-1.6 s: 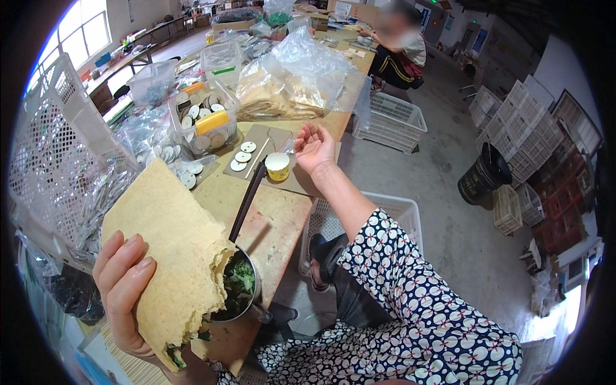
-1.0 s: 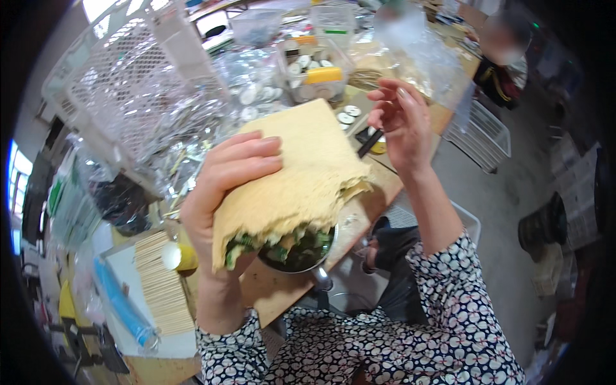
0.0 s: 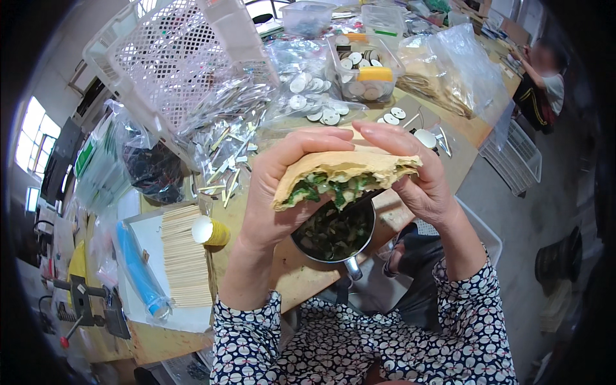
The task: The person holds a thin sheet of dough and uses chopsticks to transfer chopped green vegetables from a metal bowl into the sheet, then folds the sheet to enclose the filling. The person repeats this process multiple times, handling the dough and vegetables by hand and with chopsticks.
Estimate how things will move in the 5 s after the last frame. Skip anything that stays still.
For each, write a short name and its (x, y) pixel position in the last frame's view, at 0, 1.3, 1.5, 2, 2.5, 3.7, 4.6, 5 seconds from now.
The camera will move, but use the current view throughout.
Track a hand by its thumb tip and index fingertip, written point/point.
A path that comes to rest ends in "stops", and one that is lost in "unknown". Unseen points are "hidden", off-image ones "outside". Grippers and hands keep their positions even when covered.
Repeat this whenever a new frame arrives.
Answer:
folded flatbread filled with greens: (345, 170) (363, 246) (370, 269) (355, 282) (343, 284) (340, 275) (376, 210) (359, 205)
left hand: (338, 203)/(345, 143) (348, 294)/(327, 278) (338, 318)/(343, 314) outside outside outside (347, 230)/(328, 166) (345, 256)/(321, 154)
right hand: (385, 179)/(364, 135) (452, 191)/(399, 220) (458, 242)/(424, 247) (462, 310)/(449, 312) (472, 327)/(444, 325) (440, 309)/(441, 311) (446, 202)/(390, 184) (400, 204)/(370, 189)

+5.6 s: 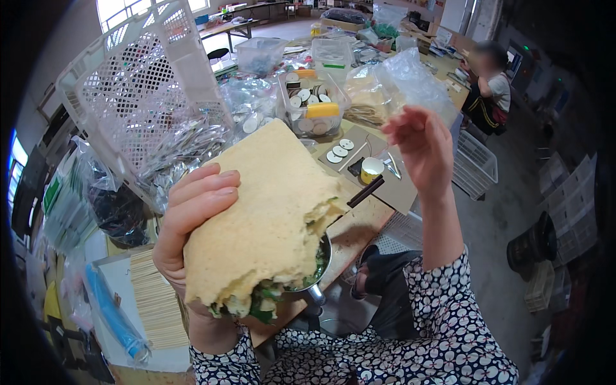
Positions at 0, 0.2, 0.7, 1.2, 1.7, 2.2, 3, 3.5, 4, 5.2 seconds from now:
folded flatbread filled with greens: (262, 217) (273, 222) (289, 222) (299, 220) (292, 218) (296, 224) (295, 220) (262, 212) (266, 211) (287, 217)
left hand: (253, 250)/(237, 191) (254, 258)/(243, 195) (273, 236)/(257, 203) (291, 255)/(268, 204) (281, 286)/(256, 203) (286, 276)/(258, 208) (290, 237)/(257, 207) (262, 232)/(234, 197) (266, 239)/(236, 196) (289, 253)/(245, 195)
right hand: (427, 124)/(403, 110) (412, 128)/(403, 126) (390, 140)/(378, 145) (350, 166)/(356, 172) (341, 187)/(345, 190) (344, 192)/(346, 192) (343, 189)/(351, 191) (341, 188)/(345, 191) stops

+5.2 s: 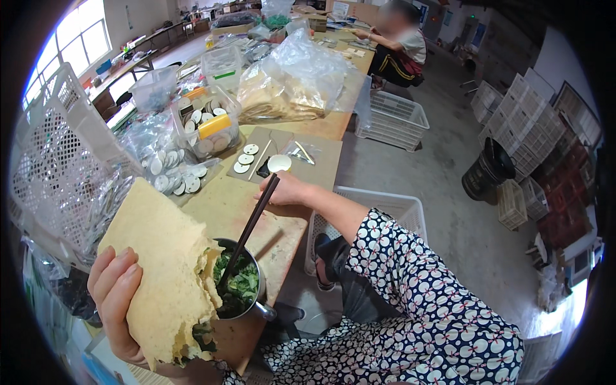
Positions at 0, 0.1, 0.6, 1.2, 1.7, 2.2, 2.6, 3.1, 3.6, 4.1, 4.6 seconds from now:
left hand: (169, 307)/(126, 262) (173, 309)/(128, 262) (177, 312)/(130, 262) (185, 317)/(133, 260) (181, 309)/(136, 256) (178, 304)/(132, 259) (177, 303)/(131, 261) (180, 301)/(137, 261) (176, 310)/(134, 264) stops

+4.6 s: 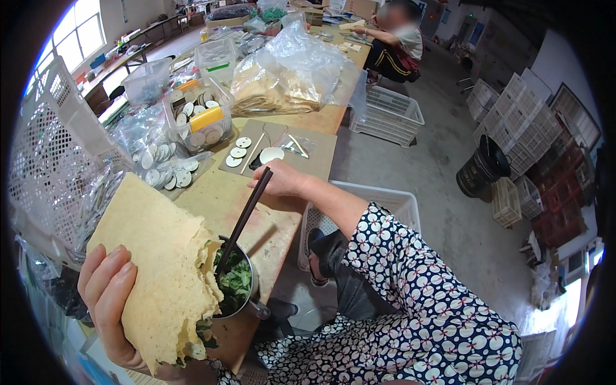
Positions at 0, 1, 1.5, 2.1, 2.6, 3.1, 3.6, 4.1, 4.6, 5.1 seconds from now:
folded flatbread filled with greens: (155, 269) (155, 265) (162, 257) (182, 229) (184, 245) (226, 337) (225, 344) (218, 342) (217, 340) (219, 335)
left hand: (172, 314)/(125, 262) (171, 300)/(128, 256) (166, 299)/(129, 255) (176, 253)/(160, 218) (190, 269)/(173, 229) (253, 378)/(228, 341) outside outside (314, 378)/outside outside
right hand: (251, 186)/(257, 183) (260, 139)/(262, 156) (250, 128)/(246, 150) (222, 231)/(179, 166) (225, 248)/(189, 213) (317, 352)/(288, 353) (344, 371)/(341, 380) outside (326, 372)/outside (362, 367)/(373, 375)

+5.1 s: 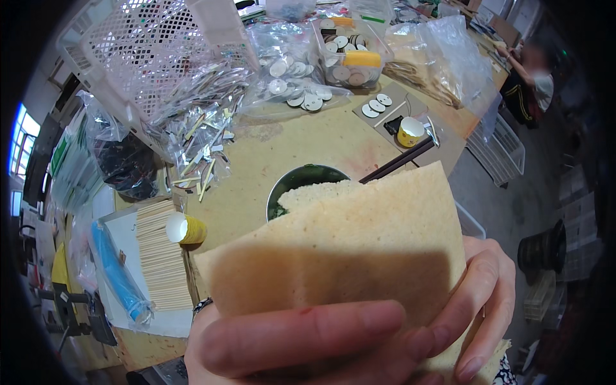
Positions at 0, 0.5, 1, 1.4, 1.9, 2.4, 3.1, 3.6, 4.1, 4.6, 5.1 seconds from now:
folded flatbread filled with greens: (342, 287) (351, 274) (349, 272) (356, 256) (360, 277) (361, 273) (377, 262) (378, 250) (351, 198) (369, 213) (386, 219)
left hand: (449, 379)/outside (417, 362)/(427, 384) (397, 363)/(418, 384) (385, 335)/(391, 345) (379, 351)/(390, 347) (382, 328)/(403, 308) (372, 305)/(396, 260) (367, 281)/(385, 232) (335, 242)/(297, 163) (351, 251)/(311, 173) (364, 286)/(324, 175)
right hand: (465, 363)/(480, 371) (451, 346)/(464, 362) (445, 346)/(455, 361) (435, 337)/(434, 337) (441, 356)/(436, 354) (430, 332)/(422, 331) (428, 323)/(422, 318) (431, 309)/(414, 280) (481, 112)/(467, 108) (428, 119)/(418, 129) (406, 126)/(401, 140)

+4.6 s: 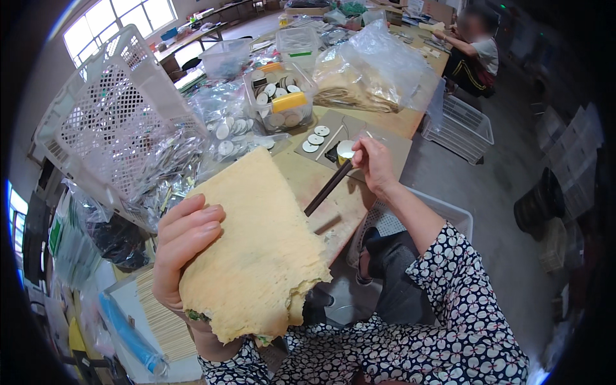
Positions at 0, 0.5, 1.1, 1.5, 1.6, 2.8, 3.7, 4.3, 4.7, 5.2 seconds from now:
folded flatbread filled with greens: (253, 247) (250, 250) (252, 256) (249, 256) (249, 257) (251, 262) (250, 258) (252, 255) (252, 251) (255, 248)
left hand: (233, 274)/(215, 229) (232, 292)/(214, 231) (272, 287)/(223, 229) (274, 292)/(226, 235) (274, 292)/(225, 236) (271, 303)/(222, 241) (244, 288)/(217, 240) (242, 291)/(215, 236) (246, 265)/(214, 231) (255, 269)/(215, 230)
right hand: (362, 135)/(356, 148) (346, 148)/(345, 164) (353, 143)/(352, 156) (351, 146)/(350, 157) (352, 146)/(351, 157) (351, 147)/(351, 157) (350, 148)/(349, 160) (349, 148)/(347, 161) (346, 150)/(344, 164) (345, 149)/(343, 164)

